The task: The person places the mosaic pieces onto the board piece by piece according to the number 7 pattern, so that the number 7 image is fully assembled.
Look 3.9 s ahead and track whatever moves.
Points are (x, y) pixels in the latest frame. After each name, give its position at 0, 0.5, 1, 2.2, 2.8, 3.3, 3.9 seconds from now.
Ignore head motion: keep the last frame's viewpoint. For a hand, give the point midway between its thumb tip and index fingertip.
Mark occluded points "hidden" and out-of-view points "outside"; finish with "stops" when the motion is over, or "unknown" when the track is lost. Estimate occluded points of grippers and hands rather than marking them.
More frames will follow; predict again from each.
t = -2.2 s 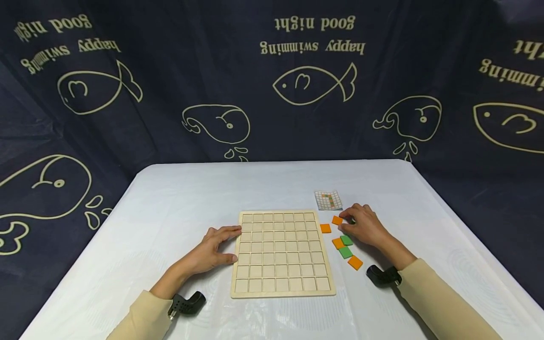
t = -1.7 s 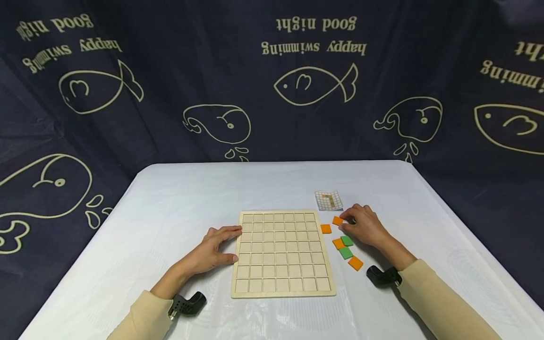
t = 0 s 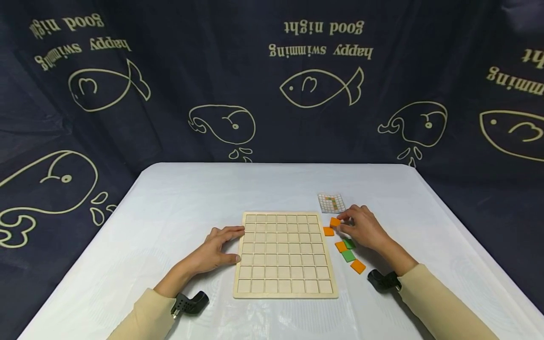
orange square mosaic tile: (335, 222) (326, 221) (314, 218) (286, 219) (277, 220) (273, 222) (272, 226)
right hand: (340, 224) (330, 223) (319, 220) (288, 221) (280, 222) (275, 224) (274, 228)

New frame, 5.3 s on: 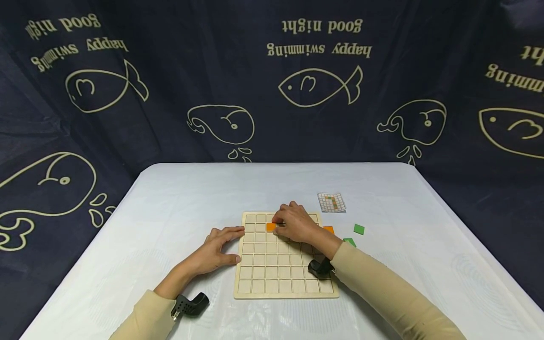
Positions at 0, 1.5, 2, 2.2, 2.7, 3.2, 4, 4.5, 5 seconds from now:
right hand: (273, 230) (289, 218) (306, 216) (310, 215) (322, 216) (336, 217) (354, 223) (361, 226) (363, 229)

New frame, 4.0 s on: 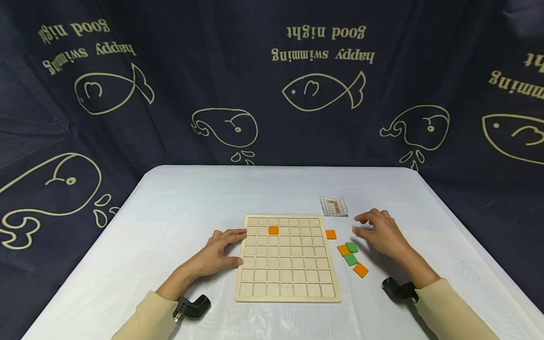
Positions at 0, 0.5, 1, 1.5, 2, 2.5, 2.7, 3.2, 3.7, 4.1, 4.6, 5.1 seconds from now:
green square mosaic tile: (362, 232) (362, 232) (362, 232) (362, 232) (362, 233) (361, 232) (361, 233) (360, 232) (354, 229) (343, 226) (331, 223) (319, 221)
right hand: (357, 226) (363, 230) (366, 233) (367, 236) (368, 236) (368, 237) (368, 237) (367, 234) (359, 231) (349, 228) (336, 226) (323, 224)

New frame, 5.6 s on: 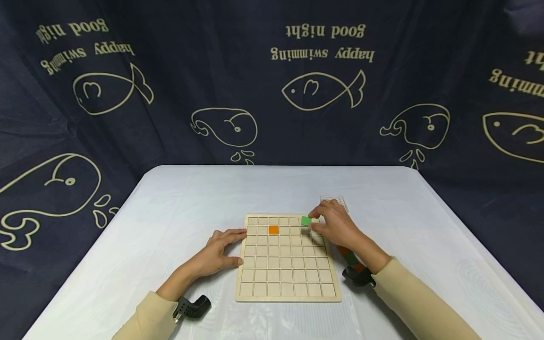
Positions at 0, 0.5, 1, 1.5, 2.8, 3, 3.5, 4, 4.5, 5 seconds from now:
green square mosaic tile: (307, 221) (298, 223) (291, 224) (287, 226) (285, 230) stops
right hand: (311, 223) (302, 225) (295, 227) (290, 228) (287, 232) (287, 232) (287, 232) (287, 232) (292, 225) (303, 221)

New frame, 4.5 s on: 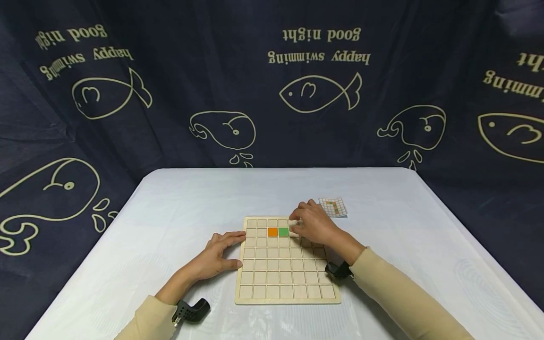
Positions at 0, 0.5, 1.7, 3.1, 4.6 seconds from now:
right hand: (290, 226) (302, 223) (326, 229) (333, 235) (334, 235)

